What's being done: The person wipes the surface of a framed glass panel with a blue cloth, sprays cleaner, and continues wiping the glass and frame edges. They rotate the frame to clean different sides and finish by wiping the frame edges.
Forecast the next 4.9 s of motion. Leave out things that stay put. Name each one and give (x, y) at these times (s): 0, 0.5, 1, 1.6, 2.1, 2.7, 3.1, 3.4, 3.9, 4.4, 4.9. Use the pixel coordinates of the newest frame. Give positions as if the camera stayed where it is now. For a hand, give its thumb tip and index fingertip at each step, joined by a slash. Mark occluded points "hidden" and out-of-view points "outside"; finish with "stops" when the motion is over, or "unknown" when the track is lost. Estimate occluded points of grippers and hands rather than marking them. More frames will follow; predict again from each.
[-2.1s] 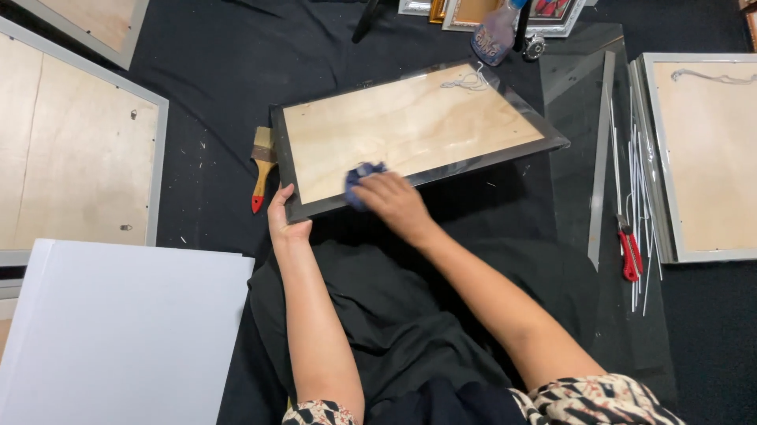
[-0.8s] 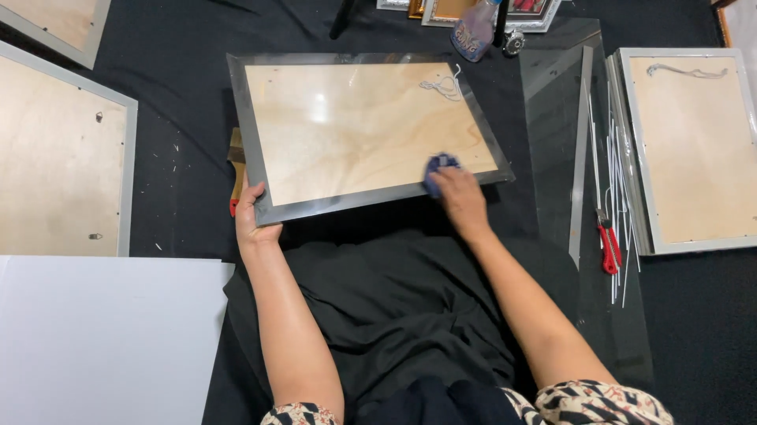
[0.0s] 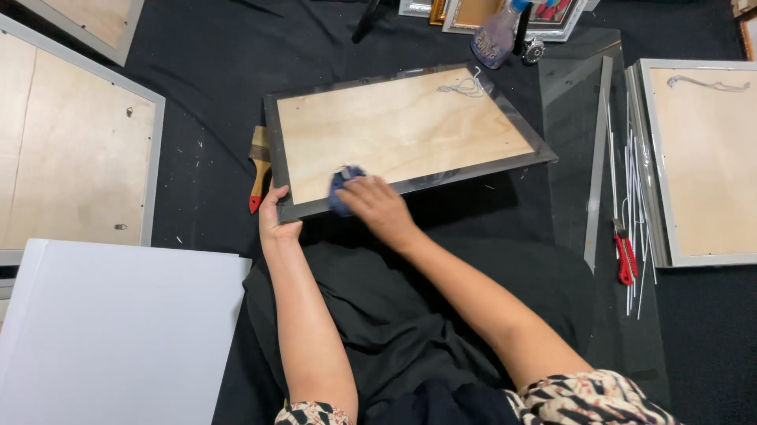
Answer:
glass panel with plywood backing: (402, 137) (394, 134) (440, 157) (369, 119) (354, 125) (360, 123) (358, 122) stops
blue cloth: (344, 189) (529, 158) (577, 223) (445, 218) (433, 181) (443, 150) (386, 215) (489, 110) (497, 116) (366, 238) (465, 133)
left hand: (289, 188)/(277, 169) (281, 183)/(271, 166) (311, 150)/(316, 137) (415, 167)/(372, 161) (323, 180)/(319, 175) (327, 180)/(334, 177) (326, 183)/(334, 180) (328, 182)/(326, 176) (327, 182)/(320, 177) (327, 190)/(323, 190) (329, 184)/(334, 181)
right hand: (351, 201)/(337, 192) (529, 177)/(528, 160) (577, 235)/(574, 223) (444, 219)/(437, 215) (448, 188)/(435, 174) (450, 158)/(436, 147) (383, 235)/(367, 224) (492, 123)/(489, 108) (502, 139)/(497, 108) (351, 260)/(335, 259) (472, 131)/(457, 122)

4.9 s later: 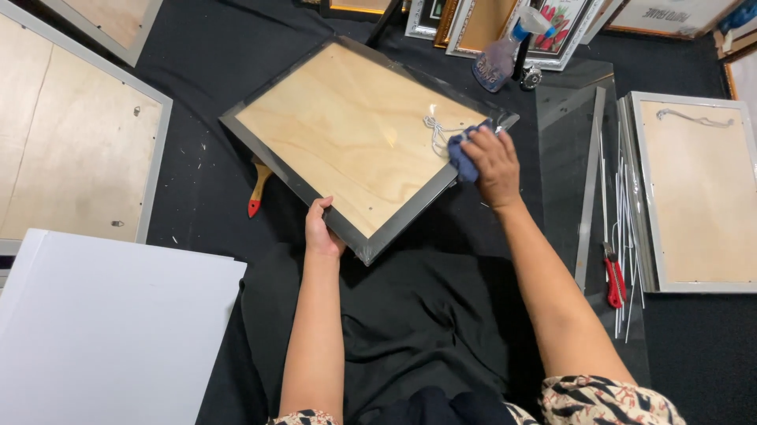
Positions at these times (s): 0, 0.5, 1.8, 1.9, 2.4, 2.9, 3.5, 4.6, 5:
glass panel with plywood backing: (361, 138) (357, 141) (364, 155) (366, 157) (405, 157) (445, 125) (435, 117) (392, 136) (396, 143)
blue cloth: (467, 151) (422, 202) (434, 230) (450, 233) (534, 216) (550, 187) (570, 118) (483, 169) (575, 220)
left hand: (332, 193)/(337, 191) (330, 197)/(325, 192) (376, 214)/(353, 196) (404, 214)/(373, 193) (494, 209)/(451, 190) (485, 126)/(487, 120) (508, 160)/(501, 104) (488, 190)/(479, 155) (578, 238)/(578, 214)
right hand: (474, 150)/(460, 140) (433, 207)/(414, 201) (427, 248)/(422, 228) (447, 244)/(442, 228) (521, 212)/(527, 209) (549, 181)/(552, 165) (547, 138)/(567, 128) (537, 206)/(535, 200) (538, 209)/(534, 206)

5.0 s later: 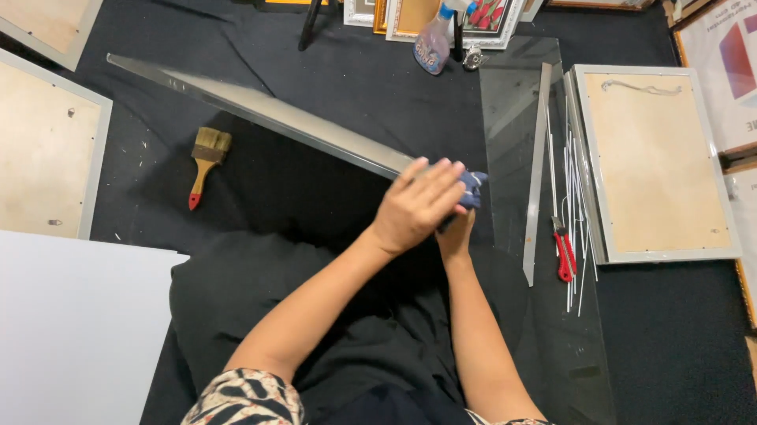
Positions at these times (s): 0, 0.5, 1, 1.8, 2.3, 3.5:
glass panel with plywood backing: (310, 130) (301, 125) (301, 132) (303, 140) (305, 144) (310, 149)
blue cloth: (464, 190) (396, 120) (433, 194) (330, 159) (267, 149) (238, 138)
left hand: (468, 208)/(465, 184) (385, 119)/(388, 108) (455, 218)/(451, 179) (314, 163)/(304, 133) (313, 156)/(301, 145) (267, 145)/(259, 141)
right hand: (458, 187)/(453, 184) (451, 190)/(449, 184) (449, 200)/(449, 195) (446, 193)/(445, 191) (446, 192)/(444, 189) (442, 183)/(447, 182)

